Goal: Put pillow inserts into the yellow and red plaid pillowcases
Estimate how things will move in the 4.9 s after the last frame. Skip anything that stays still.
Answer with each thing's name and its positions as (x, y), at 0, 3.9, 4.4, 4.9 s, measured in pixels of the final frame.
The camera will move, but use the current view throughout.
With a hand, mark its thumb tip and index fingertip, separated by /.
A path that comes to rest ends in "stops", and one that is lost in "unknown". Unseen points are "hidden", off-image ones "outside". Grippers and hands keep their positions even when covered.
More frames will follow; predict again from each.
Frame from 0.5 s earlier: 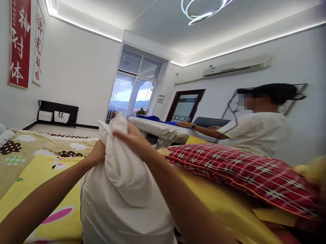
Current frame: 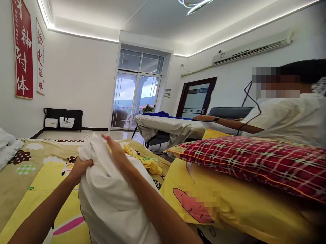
white pillow insert: (116, 197) (127, 176) (126, 177) (129, 176)
yellow rabbit and carrot pillowcase: (51, 203) (51, 194) (53, 196) (54, 200)
left hand: (95, 160)/(93, 152) (77, 178)/(79, 174) (74, 177)/(73, 172) (74, 174)/(72, 170)
right hand: (106, 141)/(100, 140) (82, 196)/(78, 194) (74, 178)/(72, 174) (70, 186)/(66, 178)

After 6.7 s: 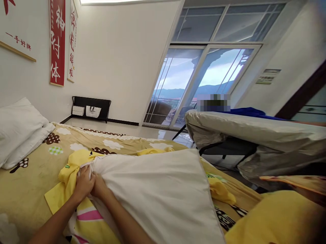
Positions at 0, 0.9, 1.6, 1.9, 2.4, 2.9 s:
white pillow insert: (155, 195) (150, 195) (148, 189) (156, 198) (149, 197) (149, 198)
yellow rabbit and carrot pillowcase: (79, 203) (76, 202) (75, 193) (74, 201) (86, 213) (88, 216)
left hand: (93, 173)/(92, 165) (88, 158)/(91, 158) (108, 155)/(108, 155) (87, 166)/(88, 164) (89, 195)/(85, 195) (87, 201)/(89, 198)
right hand: (88, 184)/(85, 174) (104, 188)/(100, 183) (101, 176)/(97, 172) (106, 184)/(103, 174) (108, 203)/(97, 181) (109, 185)/(99, 183)

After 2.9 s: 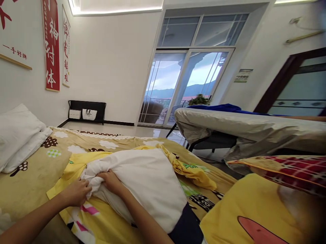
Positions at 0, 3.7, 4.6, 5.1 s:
white pillow insert: (140, 188) (98, 202) (93, 208) (88, 209)
yellow rabbit and carrot pillowcase: (87, 210) (33, 204) (29, 200) (29, 200)
left hand: (85, 196)/(87, 193) (49, 165)/(51, 155) (132, 201)/(135, 174) (103, 194)/(118, 187)
right hand: (104, 180)/(96, 180) (126, 181)/(127, 169) (119, 227)/(110, 207) unknown

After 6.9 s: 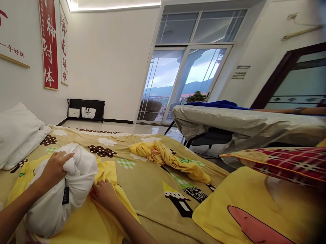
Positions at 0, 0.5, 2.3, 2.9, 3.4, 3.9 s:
white pillow insert: (62, 190) (68, 202) (78, 200) (80, 186) (87, 193) (93, 170)
yellow rabbit and carrot pillowcase: (87, 220) (97, 236) outside (88, 237) (85, 242) (89, 201)
left hand: (60, 166)/(73, 154) (92, 193)/(94, 192) (112, 220)/(115, 191) (98, 189)/(105, 186) (39, 168)/(39, 169) (44, 148)/(44, 147)
right hand: (92, 191)/(95, 190) (110, 195)/(110, 187) (122, 194)/(121, 197) (119, 189)/(126, 191) (141, 181)/(137, 182) unknown

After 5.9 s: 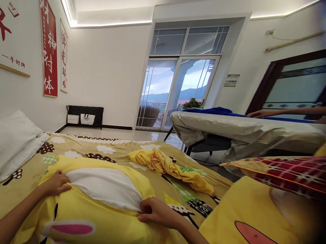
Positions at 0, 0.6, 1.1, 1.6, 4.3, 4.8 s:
white pillow insert: (104, 188) (103, 179) hidden hidden hidden hidden
yellow rabbit and carrot pillowcase: (94, 211) (100, 214) (100, 208) (102, 195) (97, 213) (107, 180)
left hand: (73, 189)/(69, 190) (62, 175)/(62, 176) (57, 159)/(53, 160) (53, 143)/(50, 146) (62, 175)/(61, 176) (46, 137)/(44, 137)
right hand: (137, 219)/(145, 220) (137, 194)/(146, 201) (141, 168)/(153, 177) (139, 154)/(147, 159) (135, 180)/(135, 186) unknown

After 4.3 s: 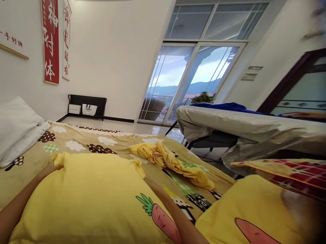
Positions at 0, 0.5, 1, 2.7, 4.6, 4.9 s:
white pillow insert: hidden hidden hidden (97, 189) (98, 172) hidden
yellow rabbit and carrot pillowcase: (97, 200) (108, 170) (100, 177) (107, 153) (98, 196) (112, 172)
left hand: (63, 164)/(62, 165) (46, 126)/(44, 126) (49, 166)/(50, 172) (30, 115)/(31, 115) (47, 157)/(48, 159) (49, 132)/(48, 137)

